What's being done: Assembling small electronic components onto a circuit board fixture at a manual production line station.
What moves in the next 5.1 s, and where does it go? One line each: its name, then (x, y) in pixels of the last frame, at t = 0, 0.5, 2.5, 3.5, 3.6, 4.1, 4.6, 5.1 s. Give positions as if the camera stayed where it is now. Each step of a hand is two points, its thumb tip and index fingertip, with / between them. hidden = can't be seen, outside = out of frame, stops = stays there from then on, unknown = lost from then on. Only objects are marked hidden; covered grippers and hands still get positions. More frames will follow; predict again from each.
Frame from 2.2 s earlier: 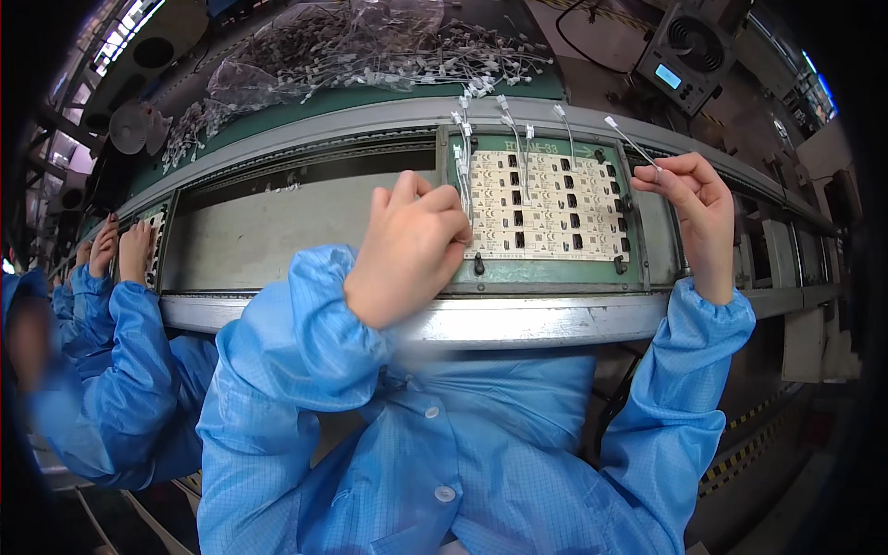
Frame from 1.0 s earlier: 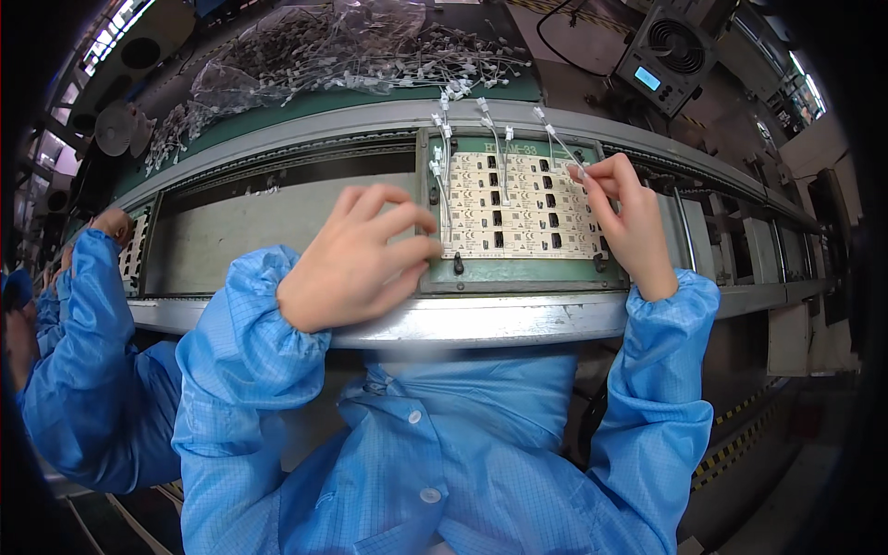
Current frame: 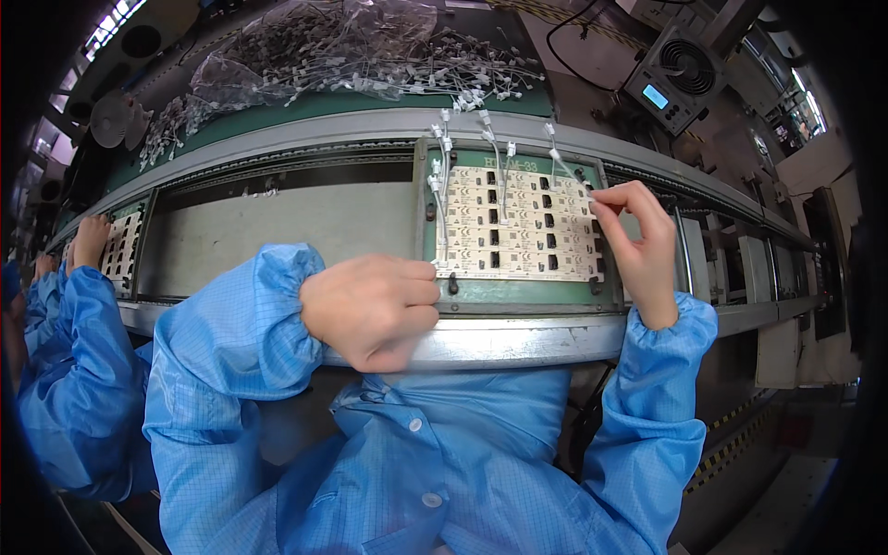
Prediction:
white wire with connectors: (572, 175) (582, 137) (542, 165) stops
white wire with connectors: hidden hidden (526, 42) (507, 182) (500, 184) (507, 188) (500, 202) (500, 202)
white wire with connectors: hidden hidden hidden (529, 111) (523, 109) (516, 108) (566, 95) (571, 136)
left hand: (407, 337)/(403, 324) (511, 163)/(511, 151) (508, 58)/(510, 48) (487, 241)/(489, 239) (480, 241)/(485, 240) (487, 254)/(492, 248) (490, 142)/(489, 131) (497, 105)/(497, 106)
right hand: (602, 209)/(603, 200) (597, 176)/(600, 172) (575, 150)/(560, 145) (559, 115)/(556, 113) (552, 112)/(552, 110) (541, 104)/(546, 103) (607, 80)/(600, 77) (602, 176)/(594, 170)

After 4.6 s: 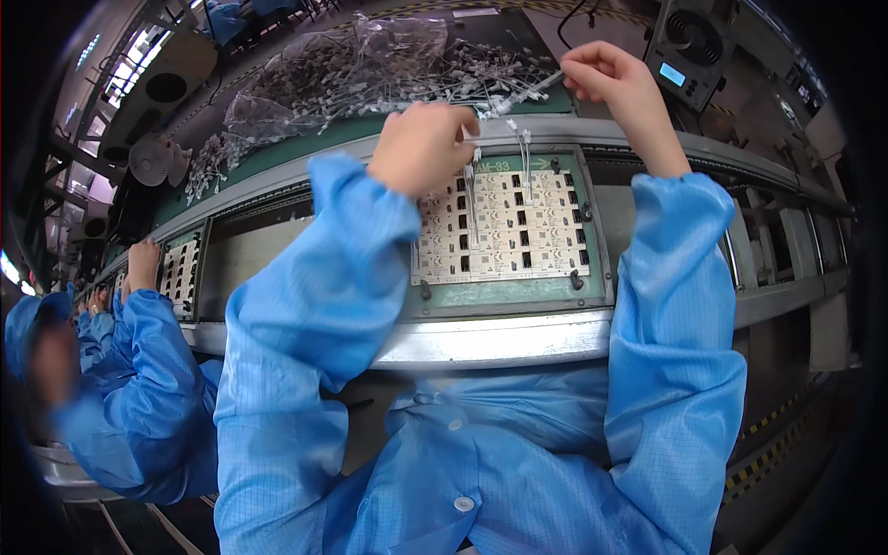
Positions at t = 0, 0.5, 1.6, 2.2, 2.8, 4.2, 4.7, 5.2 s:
white wire with connectors: (531, 90) (533, 132) (523, 179) hidden hidden hidden hidden hidden
white wire with connectors: hidden hidden (457, 83) (292, 202) (318, 221) (437, 257) (483, 229) (483, 229)
white wire with connectors: hidden hidden hidden hidden (430, 82) (579, 108) (571, 183) (532, 193)
left hand: (467, 150)/(467, 138) (483, 109)/(484, 109) (452, 94)/(445, 84) (393, 204)/(403, 190) (443, 232)/(451, 225) (469, 272)/(467, 263) (477, 212)/(471, 206) (427, 102)/(416, 95)
right hand: (567, 65)/(563, 64) (570, 166)/(564, 161) (553, 230)/(545, 223) (455, 113)/(441, 105) (451, 62)/(456, 52) (591, 94)/(593, 96) (577, 197)/(578, 192) (552, 235)/(554, 230)

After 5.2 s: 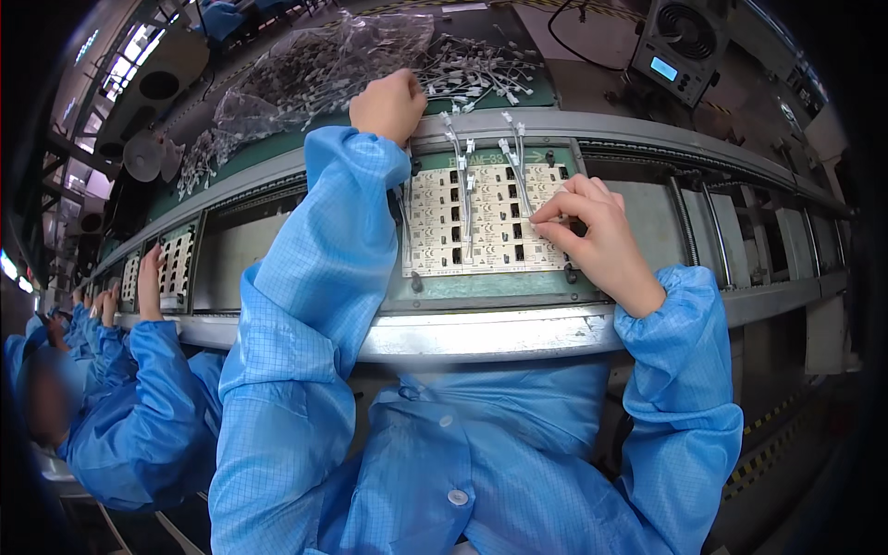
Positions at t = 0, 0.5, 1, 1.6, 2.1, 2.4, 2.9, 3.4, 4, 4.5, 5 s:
white wire with connectors: (520, 185) (516, 187) (514, 189) (535, 172) (535, 172) (535, 172) hidden hidden hidden hidden hidden
white wire with connectors: hidden (441, 74) (473, 107) (484, 215) (487, 224) hidden hidden hidden hidden hidden hidden
left hand: (420, 98)/(409, 92) (442, 81)/(432, 73) (458, 103)/(455, 91) (524, 253)/(526, 248) (529, 260)/(525, 253) (548, 227)/(525, 207) (519, 164)/(500, 142) (522, 159)/(526, 148) (527, 161)/(539, 147) (538, 164)/(542, 153) (461, 117)/(440, 119)
right hand: (542, 230)/(544, 224) (540, 237)/(543, 235) (551, 246)/(545, 241) (595, 116)/(586, 112) (590, 120)/(582, 118) (561, 125)/(538, 110) (543, 129)/(537, 132) (569, 136)/(556, 135) (578, 139)/(575, 135) (582, 136)/(574, 136) (584, 142)/(568, 151)

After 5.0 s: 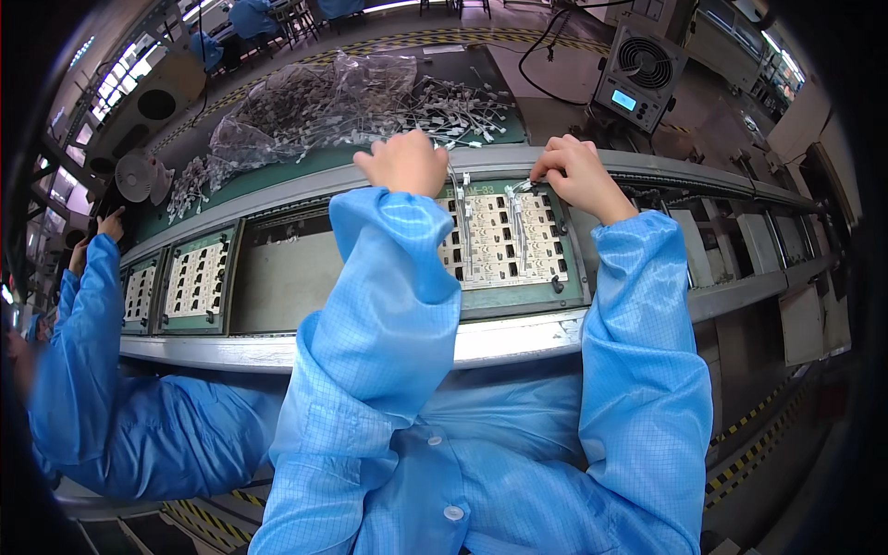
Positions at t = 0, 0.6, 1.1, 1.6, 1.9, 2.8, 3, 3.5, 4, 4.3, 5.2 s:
left hand: (445, 152)/(425, 153) (456, 165)/(450, 156) (481, 166)/(477, 155) (462, 165)/(453, 157) (478, 174)/(480, 164) (492, 178)/(495, 185) (499, 177)/(493, 185) (491, 196)/(499, 183) (482, 185)/(492, 168) (404, 166)/(389, 165) (434, 177)/(441, 177)
right hand: (552, 173)/(538, 181) (548, 172)/(540, 180) (539, 173)/(528, 172) (491, 181)/(481, 173) (501, 182)/(486, 178) (532, 162)/(533, 162) (541, 176)/(537, 177) (539, 178)/(537, 173) (526, 172)/(516, 168) (529, 168)/(506, 163) (481, 173)/(476, 166)

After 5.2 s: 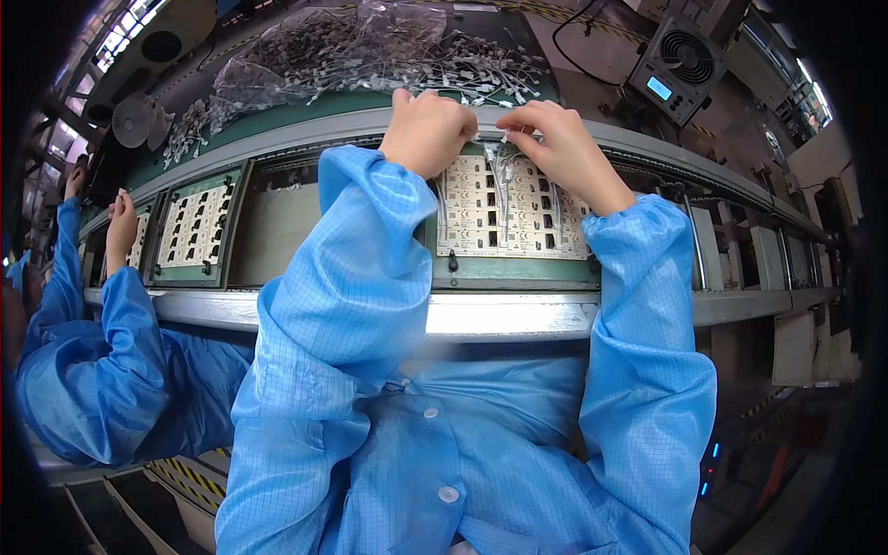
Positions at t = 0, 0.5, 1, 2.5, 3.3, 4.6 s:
green fixture with circuit board: (519, 215) (519, 215) (519, 215) (679, 222) (803, 260) hidden
green fixture with circuit board: (196, 226) (196, 226) (196, 226) (196, 226) (196, 226) (215, 219)
left hand: (457, 133)/(465, 134) (454, 136)/(467, 137) (436, 137)/(457, 137) (388, 111)/(403, 108) (295, 108)/(305, 97) (175, 193)/(162, 210)
right hand: (511, 135)/(505, 127) (489, 130)/(488, 122) (502, 138)/(482, 135) (604, 271)/(603, 264) (786, 293)/(784, 270) (507, 153)/(522, 152)

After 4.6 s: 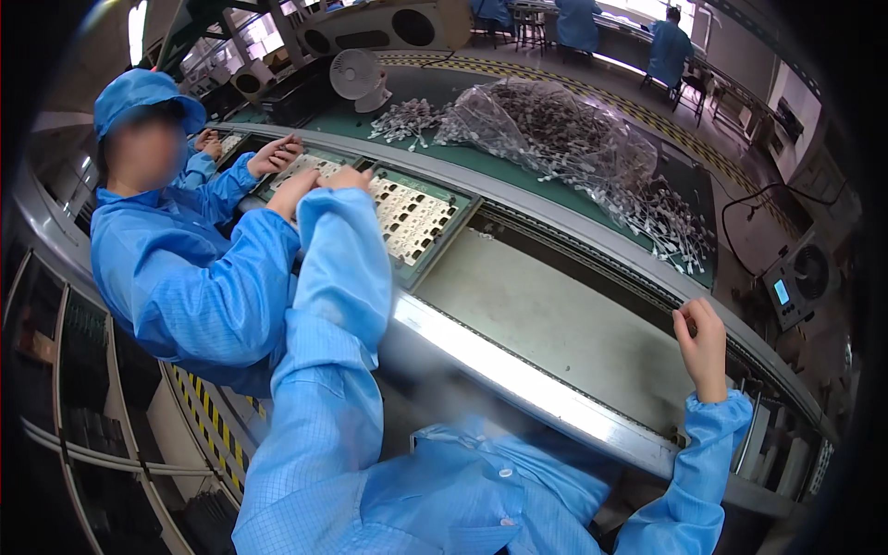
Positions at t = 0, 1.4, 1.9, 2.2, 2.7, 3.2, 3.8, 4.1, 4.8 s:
green fixture with circuit board: (405, 222) (628, 351) stops
white wire with connectors: hidden (677, 227) (707, 266) (686, 264) (678, 266) (657, 275) (646, 281) stops
white wire with connectors: hidden hidden hidden hidden hidden (573, 193) (576, 200) (584, 177) (630, 275)
left hand: (374, 172)/(350, 177) (627, 235)/(631, 227) (612, 216)/(623, 213) (608, 210)/(623, 210) (587, 189)/(598, 185) (554, 189)/(556, 182) (554, 198)/(549, 194) (571, 187)/(563, 181) (600, 286)/(611, 283)
right hand: (677, 316)/(686, 319) (671, 222)/(675, 215) (722, 246)/(719, 240) (712, 284)/(709, 276) (689, 296)/(687, 293) (664, 305)/(666, 304) (644, 316)/(648, 315) (649, 325)/(648, 318) (692, 223)/(694, 217)

